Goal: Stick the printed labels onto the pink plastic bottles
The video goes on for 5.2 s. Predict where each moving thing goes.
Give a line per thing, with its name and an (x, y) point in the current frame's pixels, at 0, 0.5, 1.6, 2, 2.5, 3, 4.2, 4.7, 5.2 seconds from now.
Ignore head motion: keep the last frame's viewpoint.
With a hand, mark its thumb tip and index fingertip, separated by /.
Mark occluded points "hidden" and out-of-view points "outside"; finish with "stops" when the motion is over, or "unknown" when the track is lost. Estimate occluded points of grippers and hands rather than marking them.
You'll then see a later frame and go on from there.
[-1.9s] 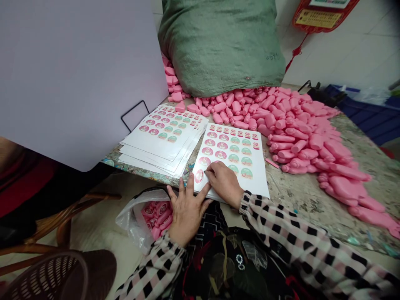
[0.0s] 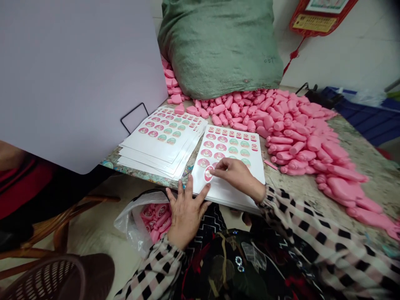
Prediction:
oval pink label: (209, 173) (259, 199) (295, 204) (289, 192) (256, 209) (260, 216) (257, 194) (255, 195) (253, 194)
pink plastic bottle: hidden hidden hidden (262, 162) (251, 187) (254, 199) (251, 192) stops
left hand: (208, 202)/(209, 184) (201, 201)/(204, 184) (280, 148)/(281, 147) (261, 149)/(257, 154) (255, 169)/(256, 170) (253, 181)/(262, 181) (247, 175)/(259, 177) stops
right hand: (211, 171)/(216, 173) (264, 198)/(267, 202) (303, 204)/(302, 211) (296, 194)/(295, 196) (263, 209)/(262, 207) (267, 215)/(266, 215) (265, 194)/(265, 198) (262, 195)/(261, 198) (261, 195)/(260, 197)

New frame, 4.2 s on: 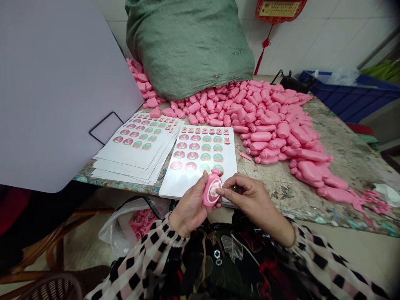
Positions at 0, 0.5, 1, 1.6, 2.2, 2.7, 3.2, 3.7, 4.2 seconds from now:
oval pink label: (214, 191) (213, 192) (213, 191) (214, 193) (211, 194) (202, 219) hidden hidden hidden
pink plastic bottle: (212, 189) (212, 190) (212, 190) (213, 191) (210, 192) (202, 215) hidden hidden hidden
small metal blade: hidden hidden hidden hidden (233, 177) (217, 191) (207, 188) (194, 193) (191, 198)
left hand: (207, 173)/(221, 173) (207, 173)/(221, 174) (207, 174)/(222, 174) (207, 176)/(223, 181) (222, 207)/(217, 188) (205, 209)/(211, 204) (140, 225)/(136, 214) (182, 213)/(186, 209) (182, 204)/(184, 212)
right hand: (221, 190)/(223, 193) (219, 191)/(221, 194) (219, 191)/(221, 193) (220, 191)/(222, 194) (228, 188)/(231, 178) (214, 194)/(215, 188) (213, 190)/(209, 190) (197, 192)/(197, 192) (192, 199)/(194, 199)

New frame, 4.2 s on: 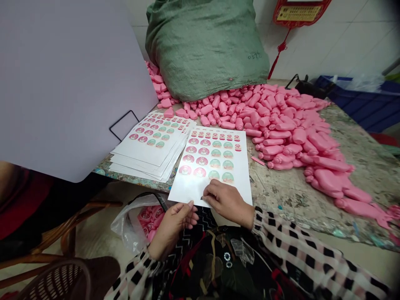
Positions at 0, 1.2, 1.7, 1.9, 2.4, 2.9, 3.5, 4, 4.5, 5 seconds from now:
printed sticker sheet: (211, 165) (151, 151) (151, 140) stops
pink plastic bottle: hidden hidden hidden hidden hidden (242, 185) (235, 156) (235, 155) (235, 157) (235, 164)
small metal blade: (203, 197) (225, 194) (246, 186) (275, 170) hidden hidden (249, 152) stops
left hand: (194, 202)/(196, 211) (130, 171)/(129, 163) (128, 145)/(131, 146) (134, 159)/(133, 159) (148, 176)/(132, 159) (239, 195)/(233, 170) (239, 161)/(236, 161) (240, 161)/(234, 158) (241, 162)/(234, 159) (243, 170)/(244, 158)
right hand: (205, 198)/(205, 198) (228, 194)/(226, 197) (247, 193)/(246, 187) (277, 174)/(272, 168) (285, 165)/(277, 159) (251, 183)/(245, 168) (253, 152)/(248, 150) (250, 150)/(248, 152) stops

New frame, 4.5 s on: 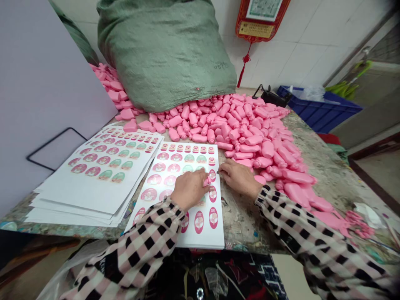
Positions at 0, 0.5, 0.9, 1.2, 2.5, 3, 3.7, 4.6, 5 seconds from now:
pink plastic bottle: (206, 181) (206, 190) (206, 194) (207, 194) (207, 195) (207, 195) (207, 195) (211, 195) (211, 195)
left hand: (213, 187)/(205, 183) (215, 197)/(216, 180) (214, 204)/(218, 185) (214, 204)/(218, 184) (215, 204)/(218, 184) (215, 204)/(218, 184) (216, 204)/(218, 184) (219, 206)/(219, 183) (223, 205)/(220, 182)

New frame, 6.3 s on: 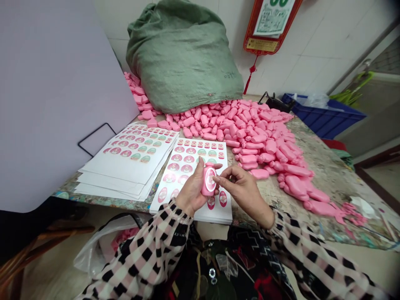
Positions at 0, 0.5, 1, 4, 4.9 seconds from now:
left hand: (202, 158)/(221, 166) (200, 158)/(221, 165) (201, 159)/(221, 164) (120, 233)/(124, 233) (206, 197)/(216, 190)
right hand: (217, 178)/(222, 181) (216, 179)/(220, 183) (215, 179)/(220, 183) (263, 181)/(255, 172) (214, 205)/(212, 190)

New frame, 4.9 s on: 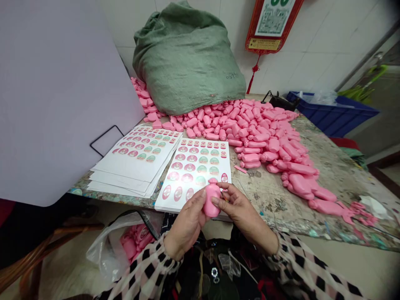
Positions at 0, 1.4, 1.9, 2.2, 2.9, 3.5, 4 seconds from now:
pink plastic bottle: (212, 199) (221, 187) (224, 196) stops
left hand: (208, 192)/(217, 187) (223, 191)/(221, 188) (229, 206)/(230, 187) stops
right hand: (215, 200)/(213, 187) (234, 174)/(234, 175) (234, 175)/(233, 177) (233, 176)/(233, 177) (233, 176)/(233, 178) (233, 178)/(232, 179) (232, 180)/(234, 183)

